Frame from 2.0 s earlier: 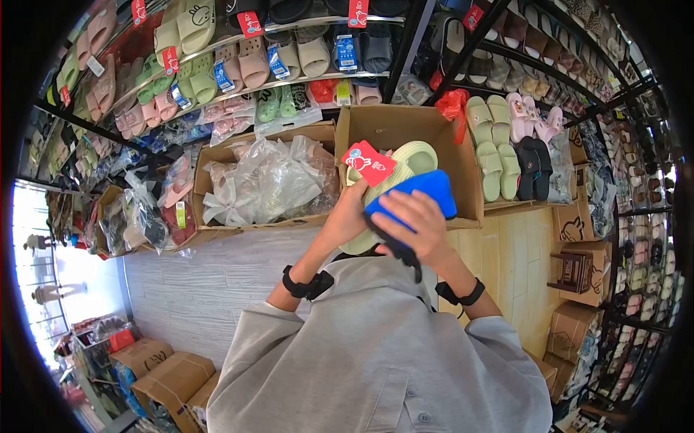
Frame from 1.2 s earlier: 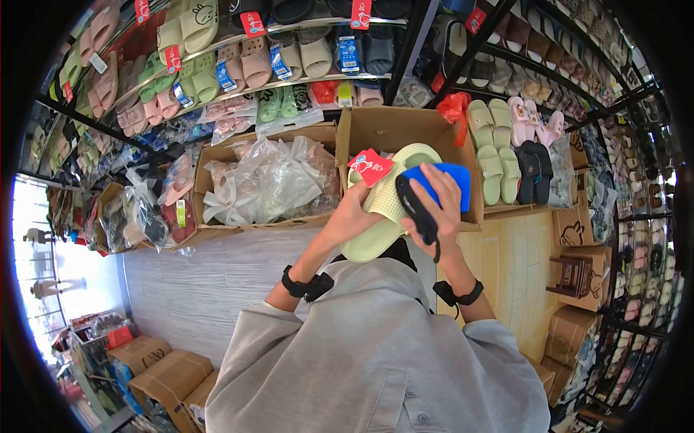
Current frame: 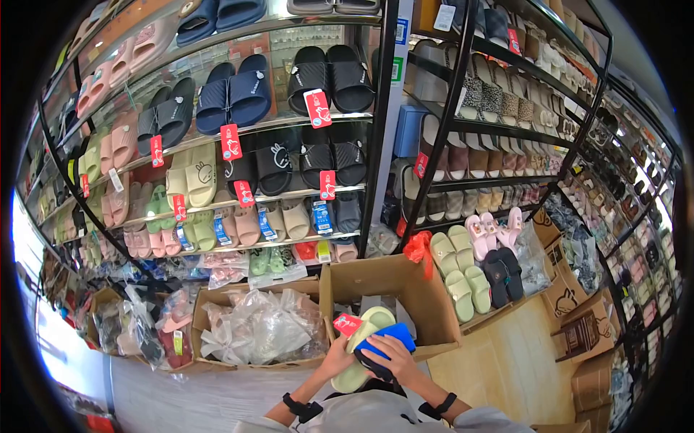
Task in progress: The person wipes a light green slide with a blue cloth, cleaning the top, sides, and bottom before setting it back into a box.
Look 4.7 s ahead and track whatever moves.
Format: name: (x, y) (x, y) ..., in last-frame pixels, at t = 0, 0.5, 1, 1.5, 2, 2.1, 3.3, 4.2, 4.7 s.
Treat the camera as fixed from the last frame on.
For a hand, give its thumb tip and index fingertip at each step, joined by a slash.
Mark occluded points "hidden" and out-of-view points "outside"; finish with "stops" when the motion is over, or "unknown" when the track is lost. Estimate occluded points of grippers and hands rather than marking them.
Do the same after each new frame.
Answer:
light green slides with red tag: (361, 344) (369, 348) (365, 348) (362, 347) (365, 344) (365, 345) (387, 333) (391, 341) (391, 335)
blue and black cleaning cloth pad: (385, 347) (397, 353) (389, 350) (386, 350) (395, 335) (398, 334) (421, 319) (428, 336) (419, 345)
left hand: (360, 353)/(362, 329) (368, 354)/(371, 334) (365, 353)/(366, 332) (368, 352)/(364, 327) (375, 345)/(364, 324) (376, 345)/(365, 325) (388, 343)/(377, 321) (394, 354)/(379, 326) (393, 349)/(379, 326)
right hand: (367, 371)/(364, 351) (379, 371)/(376, 352) (372, 371)/(372, 350) (370, 360)/(365, 345) (389, 356)/(376, 336) (392, 356)/(378, 336) (412, 351)/(400, 330) (421, 369)/(411, 353) (412, 382)/(399, 368)

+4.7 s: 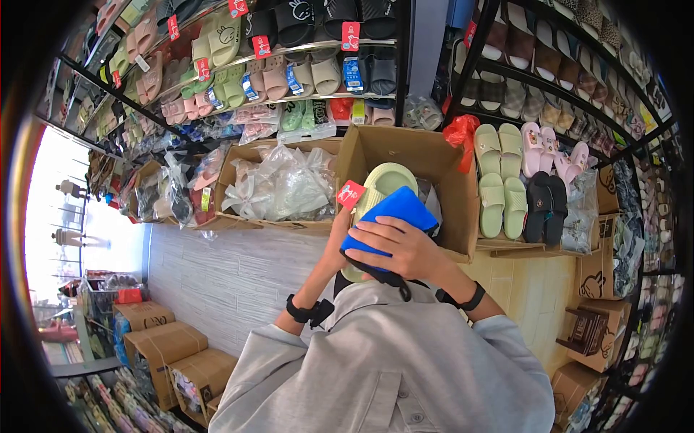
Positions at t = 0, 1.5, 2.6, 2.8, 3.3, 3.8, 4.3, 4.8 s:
light green slides with red tag: (373, 208) (372, 223) (372, 221) (373, 223) (375, 223) (370, 217) (375, 212) (374, 211)
blue and black cleaning cloth pad: (388, 228) (410, 200) (408, 206) (409, 209) (413, 205) (403, 211) (393, 232) (399, 221)
right hand: (365, 273)/(350, 247) (382, 229)/(380, 194) (384, 237)/(383, 206) (380, 234)/(381, 204) (385, 230)/(386, 197) (380, 250)/(373, 221) (369, 276)/(356, 253) (369, 260)/(361, 234)

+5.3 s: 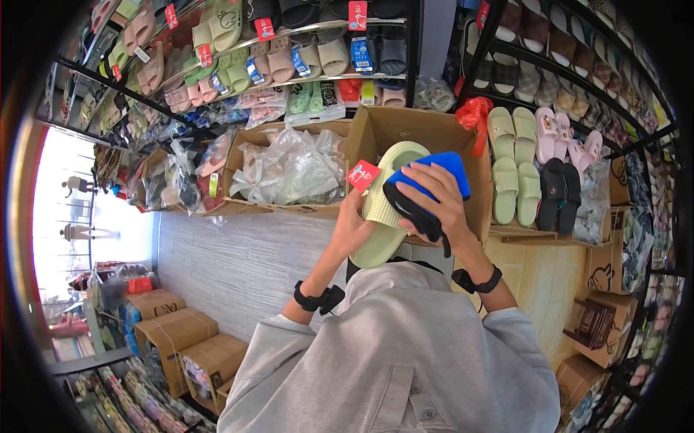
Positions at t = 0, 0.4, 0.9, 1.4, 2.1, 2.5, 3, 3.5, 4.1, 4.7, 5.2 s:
blue and black cleaning cloth pad: (426, 191) (403, 224) (423, 195) (431, 185) (424, 193) (426, 193) (437, 174) (424, 198) (441, 178) (430, 193) (408, 215)
left hand: (382, 210)/(381, 177) (384, 206)/(376, 167) (382, 205)/(375, 168) (376, 198)/(381, 176) (372, 195)/(378, 179) (378, 195)/(386, 179) (376, 193)/(383, 178) (378, 199)/(385, 176) (380, 202)/(386, 178) (354, 192)/(377, 180) (355, 196)/(372, 179)
right hand: (398, 218)/(398, 185) (379, 263)/(364, 249) (391, 225)/(392, 194) (406, 206)/(410, 172) (397, 232)/(395, 203) (393, 220)/(398, 186) (411, 193)/(419, 158) (395, 241)/(391, 211) (416, 191)/(426, 157) (400, 233)/(404, 195) (385, 260)/(368, 247)

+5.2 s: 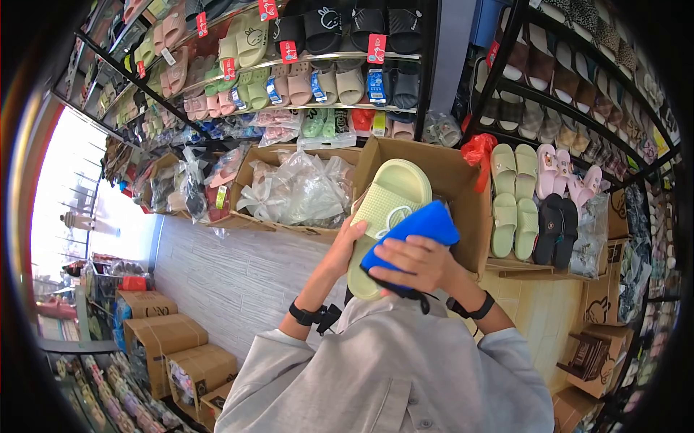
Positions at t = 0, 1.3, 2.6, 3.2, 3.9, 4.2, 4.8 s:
light green slides with red tag: (388, 223) (393, 224) (405, 212) (412, 219) (400, 228) (409, 235) (424, 239)
blue and black cleaning cloth pad: (410, 241) (441, 223) (452, 221) (452, 239) (446, 251) (459, 254) (475, 249)
left hand: (362, 222)/(378, 207) (377, 232)/(379, 203) (398, 229)/(379, 182) (403, 233)/(387, 187) (376, 230)/(375, 208) (384, 236)/(392, 216) (400, 224)/(413, 219)
right hand: (386, 281)/(371, 268) (411, 245)/(418, 214) (425, 244)/(431, 215) (427, 270)/(429, 243) (419, 276)/(426, 246) (434, 276)/(443, 248) (453, 261)/(464, 238)

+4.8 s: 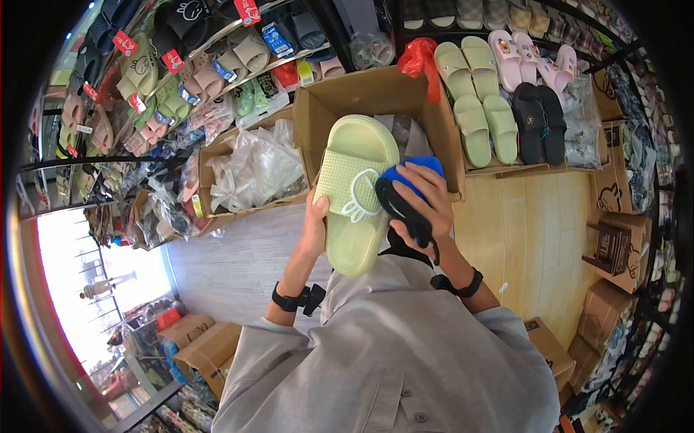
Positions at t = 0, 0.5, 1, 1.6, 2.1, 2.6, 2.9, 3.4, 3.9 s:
light green slides with red tag: (357, 193) (349, 176) (338, 159) (299, 161) (276, 163) (272, 170) (271, 176) (271, 183) (274, 187)
blue and black cleaning cloth pad: (410, 194) (403, 177) (370, 157) (303, 179) (276, 178) (273, 193) (271, 184) (274, 187) (274, 190)
left hand: (314, 193)/(342, 172) (309, 172)/(340, 157) (307, 166)/(334, 139) (262, 170)/(295, 140) (259, 185)/(266, 139) (238, 189)/(266, 151) (242, 190)/(269, 150) (243, 194)/(268, 158) (252, 201)/(272, 161)
right hand: (385, 218)/(391, 185) (380, 202)/(386, 167) (337, 197)/(336, 163) (286, 216)/(277, 192) (267, 205)/(259, 174) (262, 230)/(247, 210) (255, 206)/(253, 176) stops

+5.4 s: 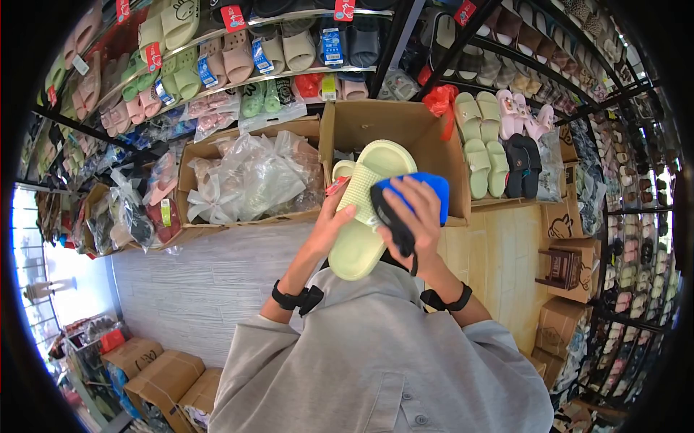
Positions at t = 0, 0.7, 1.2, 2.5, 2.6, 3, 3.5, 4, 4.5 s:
light green slides with red tag: (368, 208) (388, 218) (401, 238) (385, 193) (386, 189) (391, 190) (387, 186) (395, 184) (388, 200)
blue and black cleaning cloth pad: (409, 206) (422, 240) (439, 272) (437, 189) (425, 200) (448, 179) (402, 225) (390, 244) (454, 183)
left hand: (353, 207)/(356, 179) (376, 218)/(373, 188) (390, 242)/(385, 198) (362, 174)/(383, 175) (361, 164)/(387, 166) (361, 160)/(387, 161) (358, 161)/(387, 162) (365, 157)/(389, 158) (364, 162)/(394, 164)
right hand: (375, 224)/(386, 192) (385, 266)/(395, 238) (404, 290)/(421, 266) (406, 205)/(421, 176) (390, 228)/(397, 202) (414, 203)/(428, 169) (377, 258)/(362, 247) (371, 272)/(349, 265) (416, 211)/(426, 176)

